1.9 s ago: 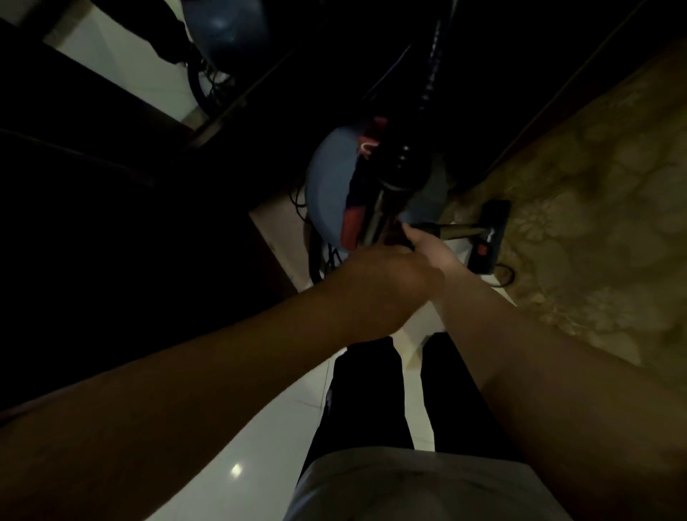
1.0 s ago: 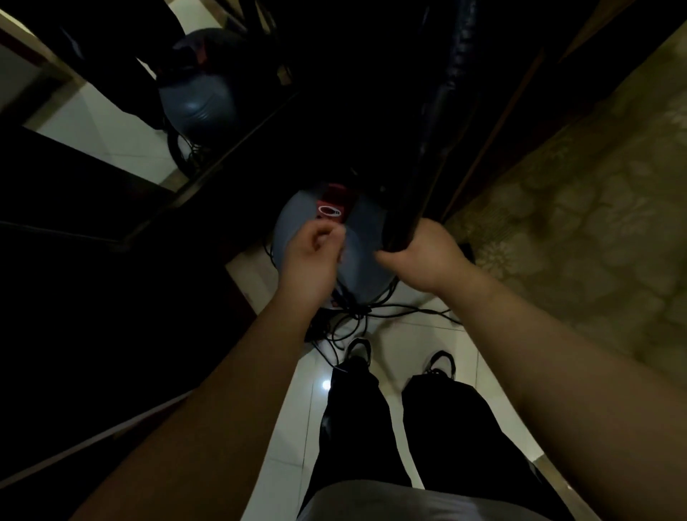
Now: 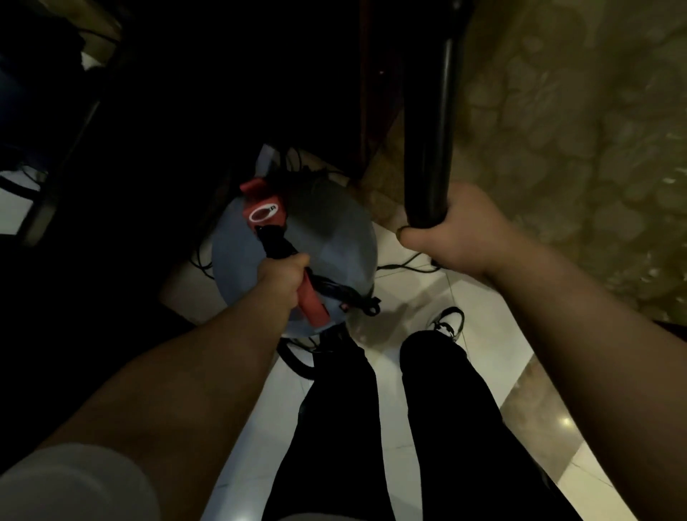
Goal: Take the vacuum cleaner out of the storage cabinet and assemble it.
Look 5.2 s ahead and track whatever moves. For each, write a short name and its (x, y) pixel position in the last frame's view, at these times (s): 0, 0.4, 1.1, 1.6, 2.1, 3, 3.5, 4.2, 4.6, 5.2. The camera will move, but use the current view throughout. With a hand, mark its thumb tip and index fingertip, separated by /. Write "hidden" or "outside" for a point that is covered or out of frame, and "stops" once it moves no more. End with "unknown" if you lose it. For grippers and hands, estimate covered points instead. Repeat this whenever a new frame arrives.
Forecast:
blue-grey vacuum canister with red handle: (294, 252) (396, 259) (673, 159) outside outside outside outside stops
black vacuum wand with hose and floor nozzle: (429, 172) outside outside outside outside outside outside outside outside outside
left hand: (311, 260)/(302, 263) (408, 272)/(394, 270) (664, 148)/(644, 144) outside/(629, 5) outside/(602, 8) (648, 70)/(644, 40) outside outside unknown
right hand: (398, 235)/(427, 227) (618, 244)/(629, 243) outside outside outside outside outside outside outside outside

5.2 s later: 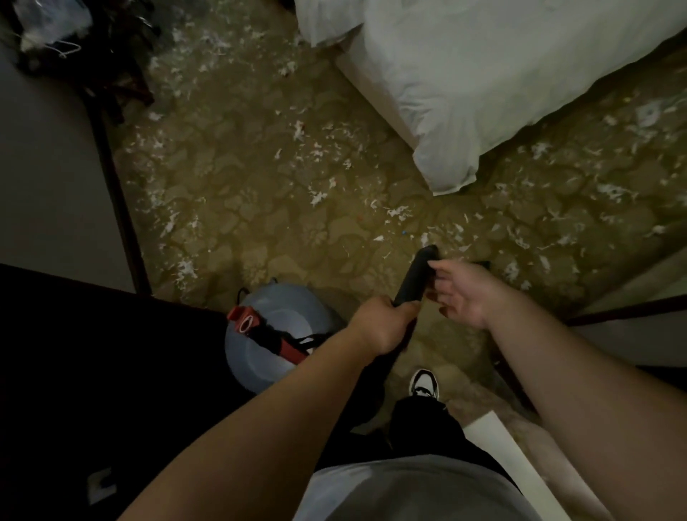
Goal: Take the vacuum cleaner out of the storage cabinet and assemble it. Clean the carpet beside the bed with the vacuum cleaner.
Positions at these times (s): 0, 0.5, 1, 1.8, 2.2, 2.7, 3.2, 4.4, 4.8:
black vacuum wand with hose and floor nozzle: (414, 281) (462, 364) (502, 475) (546, 424) (499, 306) (431, 203) (404, 160) (298, 61) (272, 59)
left hand: (419, 303)/(407, 325) (436, 379)/(448, 390) (492, 435)/(487, 458) (531, 385)/(528, 400) (492, 280)/(492, 295) (426, 188)/(428, 204) (399, 147)/(401, 164) (305, 50)/(306, 56) (277, 47)/(276, 48)
right hand: (427, 267)/(428, 276) (449, 354)/(443, 362) (482, 512)/(487, 516) (539, 475)/(546, 484) (492, 342)/(494, 344) (423, 223)/(425, 226) (402, 175)/(404, 176) (287, 70)/(292, 75) (258, 68)/(272, 82)

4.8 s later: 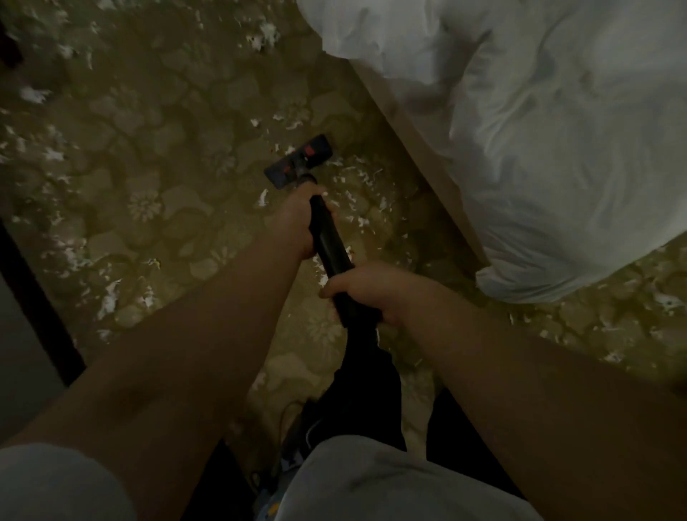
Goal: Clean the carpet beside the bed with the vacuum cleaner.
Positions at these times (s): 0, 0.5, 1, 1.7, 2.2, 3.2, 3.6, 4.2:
black vacuum wand with hose and floor nozzle: (328, 238) (316, 258) (368, 330) (556, 491) (572, 499) (341, 331) (442, 373) outside
left hand: (329, 196)/(330, 201) (311, 217)/(312, 222) (361, 287)/(361, 294) (537, 426)/(534, 431) (563, 441)/(558, 444) (329, 288)/(332, 293) (430, 319)/(430, 327) outside
right hand: (315, 297)/(330, 290) (315, 308)/(322, 304) (373, 393)/(375, 386) outside outside (357, 387)/(366, 379) (459, 444)/(461, 446) outside

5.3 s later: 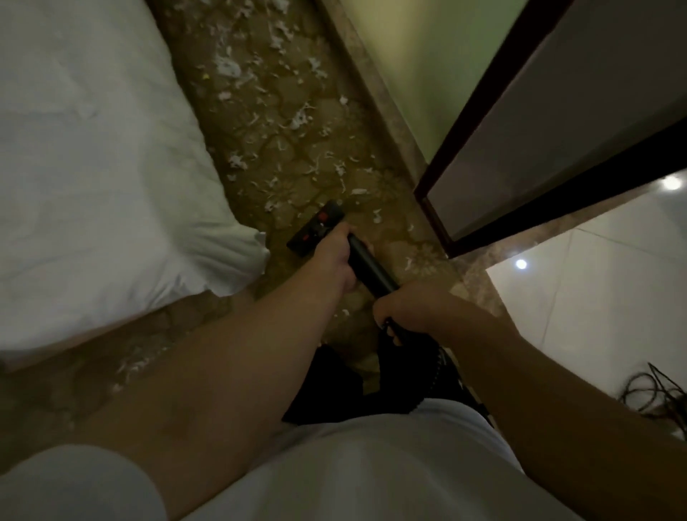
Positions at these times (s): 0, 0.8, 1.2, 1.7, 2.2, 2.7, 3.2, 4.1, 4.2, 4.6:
black vacuum wand with hose and floor nozzle: (369, 269) (386, 293) (492, 313) (521, 297) (493, 334) (337, 454) outside (230, 428) (240, 417) (198, 429)
left hand: (362, 227)/(365, 235) (398, 262)/(395, 267) (497, 284)/(499, 288) (517, 267)/(517, 273) (497, 301)/(497, 307) (345, 409)/(342, 418) (181, 473)/(174, 491) (225, 391)/(222, 402) (233, 380)/(229, 392) (190, 394)/(185, 409)
right hand: (371, 318)/(382, 324) (374, 330)/(380, 341) (482, 355)/(485, 366) (527, 341)/(531, 354) (487, 380)/(493, 391) outside/(339, 519) outside (248, 476)/(256, 467) (261, 462)/(272, 451) (219, 468)/(233, 458)

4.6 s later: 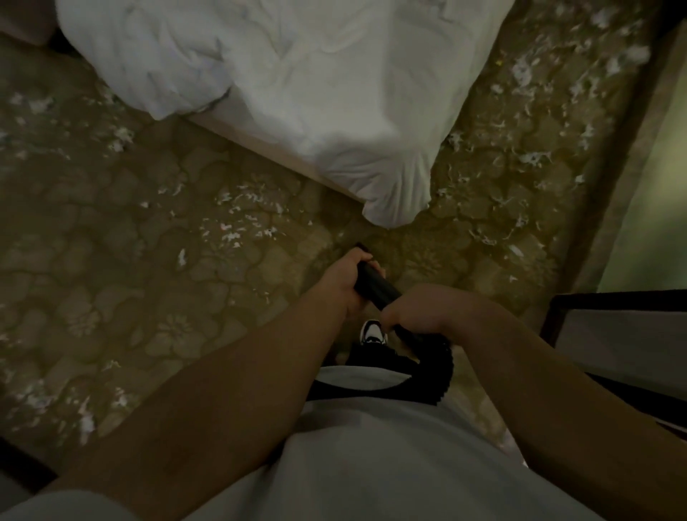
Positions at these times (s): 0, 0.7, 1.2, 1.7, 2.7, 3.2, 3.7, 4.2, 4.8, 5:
black vacuum wand with hose and floor nozzle: (376, 287) (195, 206) (84, 173) (45, 178) (138, 206) (284, 241) (296, 231) (161, 145) (70, 121) (75, 126)
left hand: (372, 259)/(369, 265) (202, 186)/(201, 188) (95, 157)/(95, 161) (50, 159)/(50, 162) (153, 186)/(146, 187) (297, 218)/(293, 220) (309, 208)/(307, 209) (177, 131)/(171, 130) (83, 108)/(83, 110) (88, 115)/(88, 117)
right hand: (387, 325)/(395, 329) (182, 228)/(195, 228) (60, 186)/(84, 189) (28, 194)/(60, 194) (119, 229)/(134, 233) (267, 271)/(280, 281) (281, 260)/(289, 272) (145, 164)/(157, 171) (53, 131)/(70, 132) (55, 138)/(74, 138)

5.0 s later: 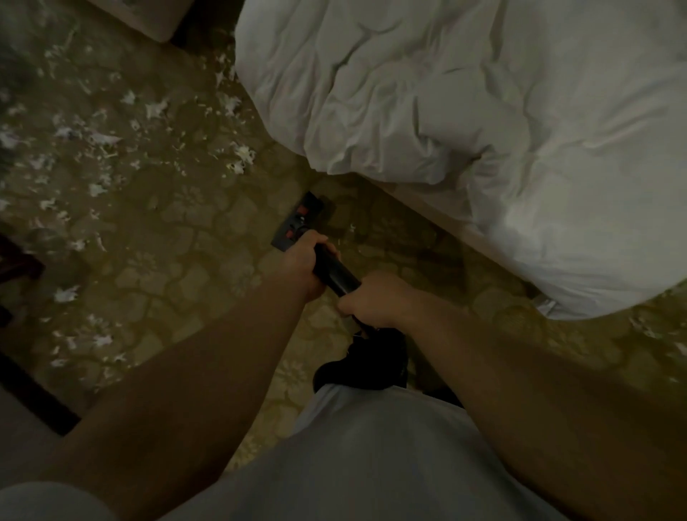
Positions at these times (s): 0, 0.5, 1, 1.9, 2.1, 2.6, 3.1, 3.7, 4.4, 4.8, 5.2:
black vacuum wand with hose and floor nozzle: (335, 273) (455, 323) (641, 428) (403, 380) (348, 372) (387, 388) (549, 498) outside outside outside outside
left hand: (332, 242)/(330, 243) (448, 283)/(447, 291) (636, 384)/(637, 389) (390, 336)/(389, 341) (337, 334)/(335, 338) (377, 347)/(373, 352) (535, 451)/(533, 456) (544, 515)/outside (398, 501)/(397, 507) (421, 493)/(421, 507) outside
right hand: (339, 312)/(352, 306) (464, 372)/(472, 370) (643, 481)/(649, 486) (419, 431)/(430, 425) (358, 429)/(369, 418) (396, 441)/(405, 434) outside outside outside outside outside

